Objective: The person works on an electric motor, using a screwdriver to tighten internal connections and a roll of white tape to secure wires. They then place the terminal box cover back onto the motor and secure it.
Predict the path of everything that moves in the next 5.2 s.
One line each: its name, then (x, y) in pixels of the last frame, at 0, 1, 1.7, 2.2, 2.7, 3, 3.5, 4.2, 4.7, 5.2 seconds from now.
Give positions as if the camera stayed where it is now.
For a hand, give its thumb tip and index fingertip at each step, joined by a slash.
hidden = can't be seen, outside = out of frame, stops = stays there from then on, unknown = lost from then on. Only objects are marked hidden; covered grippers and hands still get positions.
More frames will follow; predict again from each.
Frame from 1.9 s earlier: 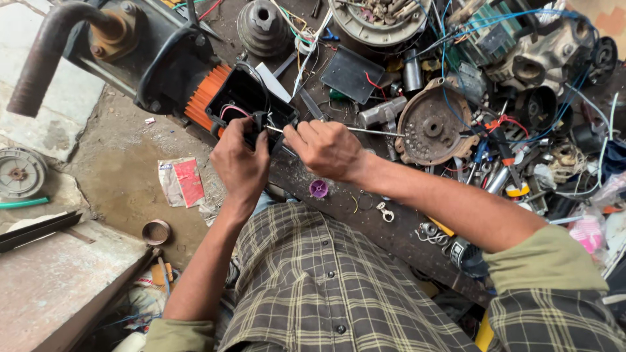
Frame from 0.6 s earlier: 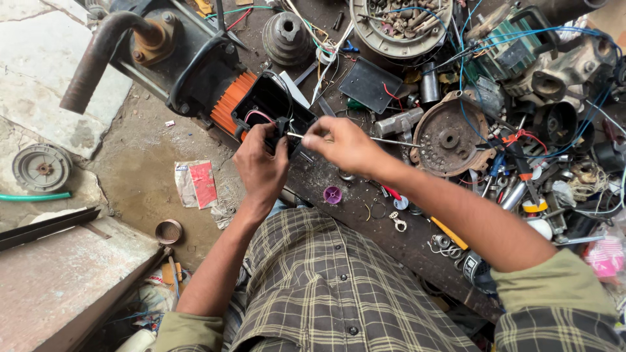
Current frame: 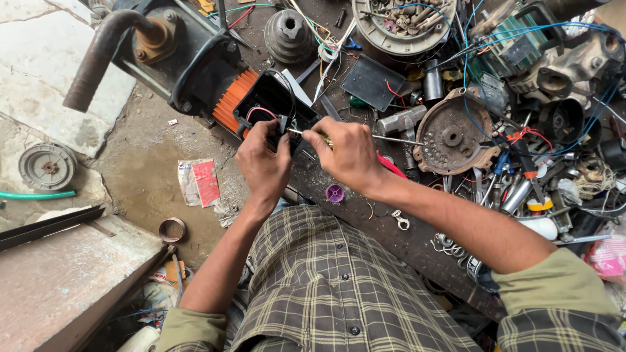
yellow-handled screwdriver: (321, 139) (306, 136) (298, 137) (317, 140) (297, 135) (308, 141) (302, 135) (322, 134) (323, 142) (326, 140)
right hand: (306, 136)/(315, 135) (309, 136)/(311, 136) (313, 150)/(305, 132) (307, 142)/(307, 136) (309, 149)/(302, 134) (318, 145)/(303, 127) (310, 146)/(312, 135) (316, 140)/(323, 138) (313, 143)/(326, 146) (319, 144)/(329, 147)

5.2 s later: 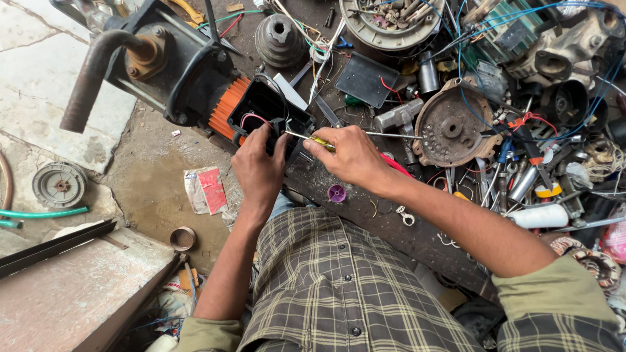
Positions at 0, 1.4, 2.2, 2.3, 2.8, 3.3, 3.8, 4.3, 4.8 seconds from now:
yellow-handled screwdriver: (316, 141) (304, 127) (306, 129) (304, 130) (306, 127) (295, 130) (296, 130) (288, 128) (356, 144)
left hand: (286, 135)/(272, 128) (285, 132)/(274, 127) (286, 132)/(274, 129) (285, 132)/(274, 129) (287, 132)/(272, 133) (286, 134)/(274, 133) (286, 134)/(274, 128) (288, 134)/(277, 134) (262, 126)/(250, 110)
right hand: (309, 146)/(320, 147) (300, 130)/(312, 130) (303, 137)/(322, 134) (303, 140)/(327, 143) (310, 135)/(325, 120) (302, 131)/(310, 131) (314, 131)/(314, 130) (284, 133)/(297, 128) (343, 143)/(349, 137)

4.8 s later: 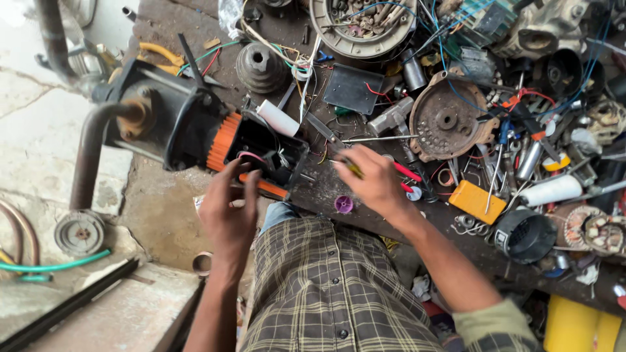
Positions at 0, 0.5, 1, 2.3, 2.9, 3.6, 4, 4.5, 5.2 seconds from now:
yellow-handled screwdriver: (350, 166) (372, 168) hidden (463, 177) (425, 156) (433, 152) (424, 161) (435, 170) (466, 174)
round grey metal tray of bolts: (363, 18) (363, 18) (325, 17) (418, 147) (420, 147) (419, 143) (424, 141) (437, 143) (437, 143)
left hand: (258, 175)/(244, 162) (240, 104)/(236, 91) (262, 12)/(255, 11) (388, 122)/(383, 115) (380, 128)/(383, 117) (382, 128)/(383, 119) (384, 128)/(386, 115) (370, 122)/(367, 108) (316, 148)/(319, 135)
right hand: (338, 167)/(343, 160) (366, 168)/(369, 165) (357, 22)/(380, 16) (458, 162)/(467, 161) (426, 158)/(430, 151) (436, 158)/(438, 148) (424, 164)/(430, 158) (425, 166)/(430, 162) (450, 164)/(450, 161)

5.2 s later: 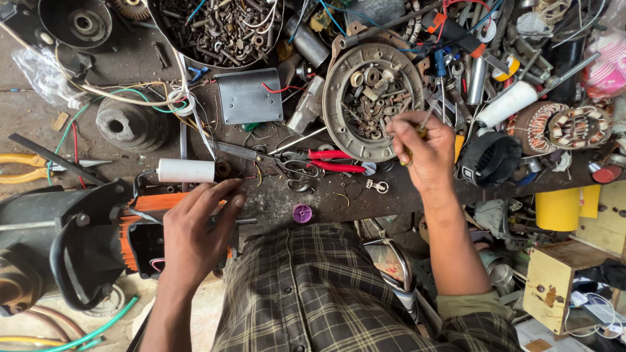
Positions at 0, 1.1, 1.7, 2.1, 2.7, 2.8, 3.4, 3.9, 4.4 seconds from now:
yellow-handled screwdriver: (419, 132) hidden hidden hidden hidden hidden (275, 247) (260, 254) (264, 247)
small screw: hidden hidden hidden hidden hidden hidden (236, 271) (222, 259) (227, 246)
left hand: (241, 200)/(237, 182) (254, 188)/(246, 171) (201, 197)/(185, 179) (195, 189)/(182, 176) (200, 194)/(186, 182) (188, 201)/(173, 189) (230, 279)/(220, 276) (180, 287)/(168, 279) (211, 252)/(212, 232)
right hand: (398, 126)/(397, 121) (259, 55)/(241, 49) (195, 36)/(196, 36) (247, 6)/(233, 5) (224, 3)/(233, 0) (239, 39)/(243, 47) (247, 269)/(243, 259) (232, 261)/(225, 254) (236, 250)/(233, 244)

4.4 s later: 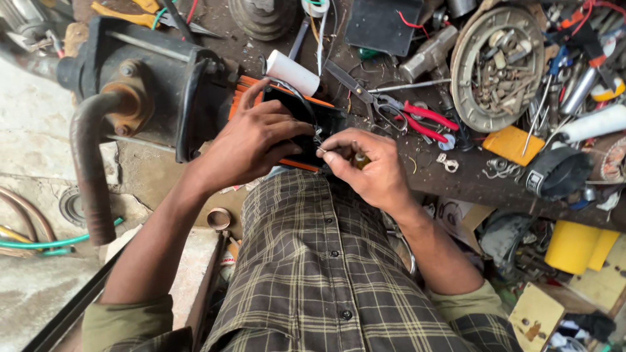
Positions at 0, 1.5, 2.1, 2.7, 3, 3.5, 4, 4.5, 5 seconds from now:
yellow-handled screwdriver: (359, 159) (327, 158) hidden hidden hidden (394, 133) (342, 156) (325, 152) (329, 154)
left hand: (297, 150)/(308, 129) (293, 137)/(305, 124) (294, 136)/(305, 122) (292, 138)/(304, 122) (292, 135)/(305, 120) (313, 153)/(312, 124) stops
right hand: (328, 153)/(326, 148) (311, 148)/(317, 140) (306, 147)/(312, 140) (304, 143)/(316, 140) (309, 147)/(314, 141) (390, 119)/(396, 90) (330, 166)/(327, 145) (324, 167)/(331, 147) (327, 166)/(336, 146)

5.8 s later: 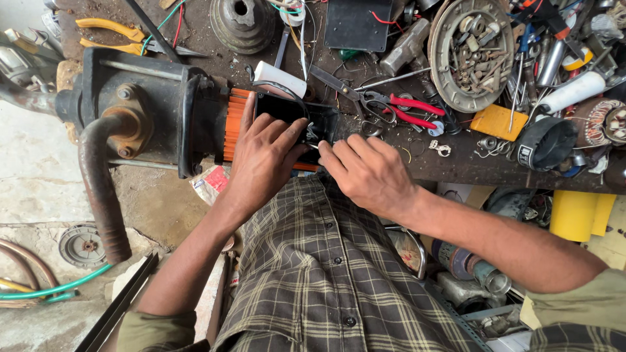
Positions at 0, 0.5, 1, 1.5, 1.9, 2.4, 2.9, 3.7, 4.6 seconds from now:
yellow-handled screwdriver: (316, 148) (333, 154) (317, 148) (316, 149) (328, 157) (332, 153) (336, 151) (324, 131) (339, 95)
left hand: (304, 150)/(303, 119) (303, 150)/(301, 120) (305, 149)/(303, 119) (303, 149)/(302, 120) (300, 147)/(300, 121) (302, 146)/(302, 118) (303, 147)/(302, 117) (310, 132)/(307, 109) (310, 114)/(306, 85)
right hand: (328, 165)/(327, 146) (330, 164)/(319, 149) (323, 157)/(324, 152) (322, 152)/(329, 154) (330, 161)/(321, 147) (324, 160)/(325, 146) (322, 154)/(323, 144) (339, 141)/(329, 120) (340, 103)/(344, 82)

